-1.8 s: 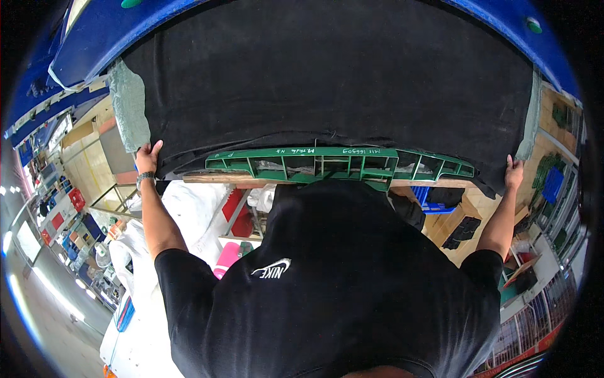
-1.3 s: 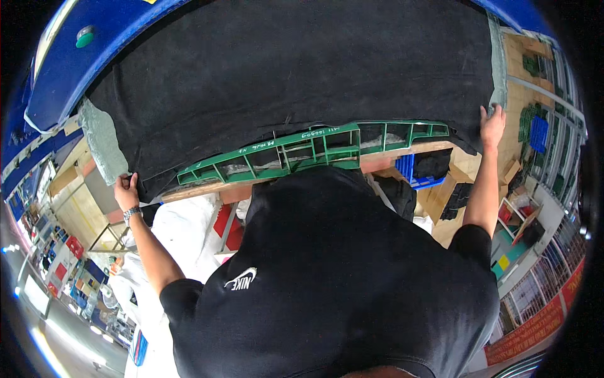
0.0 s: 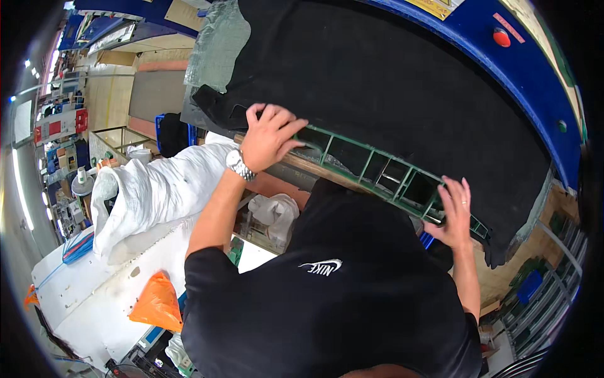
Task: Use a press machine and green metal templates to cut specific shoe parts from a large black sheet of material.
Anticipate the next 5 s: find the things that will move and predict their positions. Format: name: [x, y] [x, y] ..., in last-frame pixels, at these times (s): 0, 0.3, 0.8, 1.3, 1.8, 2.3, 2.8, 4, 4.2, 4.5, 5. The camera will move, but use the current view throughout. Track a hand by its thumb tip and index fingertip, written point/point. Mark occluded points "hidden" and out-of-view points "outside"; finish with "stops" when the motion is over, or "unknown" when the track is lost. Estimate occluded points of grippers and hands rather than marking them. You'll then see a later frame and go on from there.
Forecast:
green metal cutting template: [363, 163] [376, 90] [372, 79] [363, 80] stops
green metal cutting template: [429, 200] [429, 200] [429, 200] [429, 200] [429, 200] [429, 200] [429, 200] [429, 200] [429, 200] [434, 202] [450, 227]
left hand: [299, 141]/[306, 121] [312, 70]/[316, 53] [287, 63]/[280, 46] [270, 69]/[261, 61] [272, 71]/[263, 63] [270, 70]/[260, 64] [268, 68]/[258, 62] [357, 138]/[357, 133] [378, 154]/[379, 147] [371, 150]/[372, 144] [344, 127]/[348, 121]
right hand: [426, 218]/[440, 184] [442, 147]/[449, 107] [439, 134]/[455, 107] [428, 129]/[441, 103] unknown

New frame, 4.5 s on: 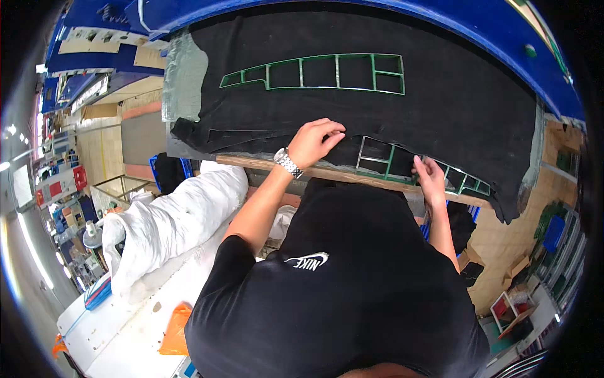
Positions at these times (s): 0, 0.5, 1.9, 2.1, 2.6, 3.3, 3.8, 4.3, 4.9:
green metal cutting template: [316, 73] [316, 73] [318, 74] [189, 62] [326, 79] [320, 65] [319, 73] stops
green metal cutting template: [425, 170] [443, 189] [471, 159] stops
left hand: [342, 136]/[342, 130] [309, 121]/[312, 115] [327, 91]/[333, 41] [226, 42]/[156, 23] [278, 60]/[287, 68] [244, 95]/[236, 80] [244, 97]/[238, 90] [239, 96]/[231, 89] [236, 96]/[227, 91]
right hand: [415, 159]/[415, 163] [449, 180]/[459, 179] [457, 140]/[467, 128] [442, 123]/[452, 108] [351, 94]/[331, 71] [351, 84]/[341, 50] [344, 88]/[331, 56] [408, 100]/[418, 84] [405, 101]/[414, 89]

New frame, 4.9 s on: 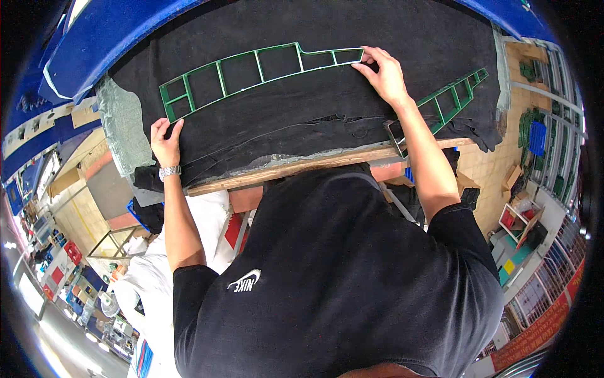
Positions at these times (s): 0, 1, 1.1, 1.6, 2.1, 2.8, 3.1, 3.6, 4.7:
green metal cutting template: [257, 68] [252, 68] [250, 71] [257, 68] [260, 69] [249, 75] [247, 76] [245, 77] [260, 74]
green metal cutting template: [441, 109] [435, 110] [431, 107] [439, 111] [431, 87] [231, 36] [230, 41] [220, 44] [264, 33]
left hand: [180, 123]/[170, 120] [176, 124]/[166, 120] [177, 125]/[167, 121] [185, 121]/[173, 116] [188, 122]/[177, 118] [193, 126]/[182, 120] [193, 127]/[182, 121] [193, 127]/[182, 120] [184, 124]/[174, 124]
right hand: [356, 65]/[362, 49] [464, 100]/[474, 102] [466, 104]/[472, 89] [442, 83]/[466, 98] [449, 122]/[433, 64] [294, 32]/[233, 20] [291, 41]/[235, 28] [273, 26]/[223, 29] [363, 31]/[361, 24]

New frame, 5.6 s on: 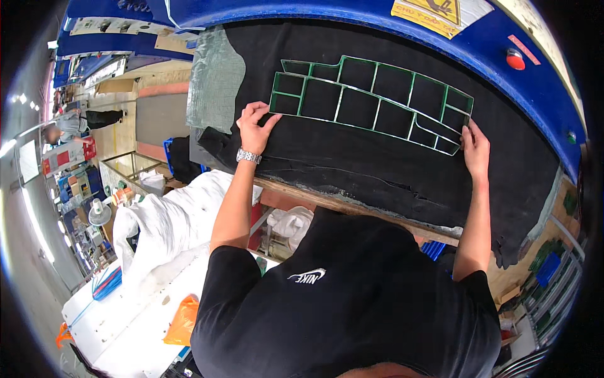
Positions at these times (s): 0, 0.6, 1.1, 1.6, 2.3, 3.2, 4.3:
large black sheet of material: [382, 137] [382, 137] [387, 102] [400, 87] [387, 64] [408, 81] [363, 130]
green metal cutting template: [363, 111] [357, 103] [368, 59] hidden hidden hidden [371, 151]
green metal cutting template: [379, 80] [383, 76] hidden hidden hidden hidden [366, 81]
sliding press table with wooden edge: [354, 210] [354, 210] [367, 166] [388, 128] [383, 108] [398, 137] [346, 210]
left hand: [278, 117]/[270, 109] [282, 113]/[270, 102] [353, 170]/[351, 154] [367, 124]/[367, 111] [384, 105]/[384, 93] [376, 119]/[376, 107] [287, 86]/[280, 83]
right hand: [465, 128]/[463, 118] [466, 122]/[467, 114] [409, 92]/[415, 74] [348, 5]/[352, 12] [427, 104]/[434, 105] [450, 154]/[461, 150] [396, 187]/[394, 184]

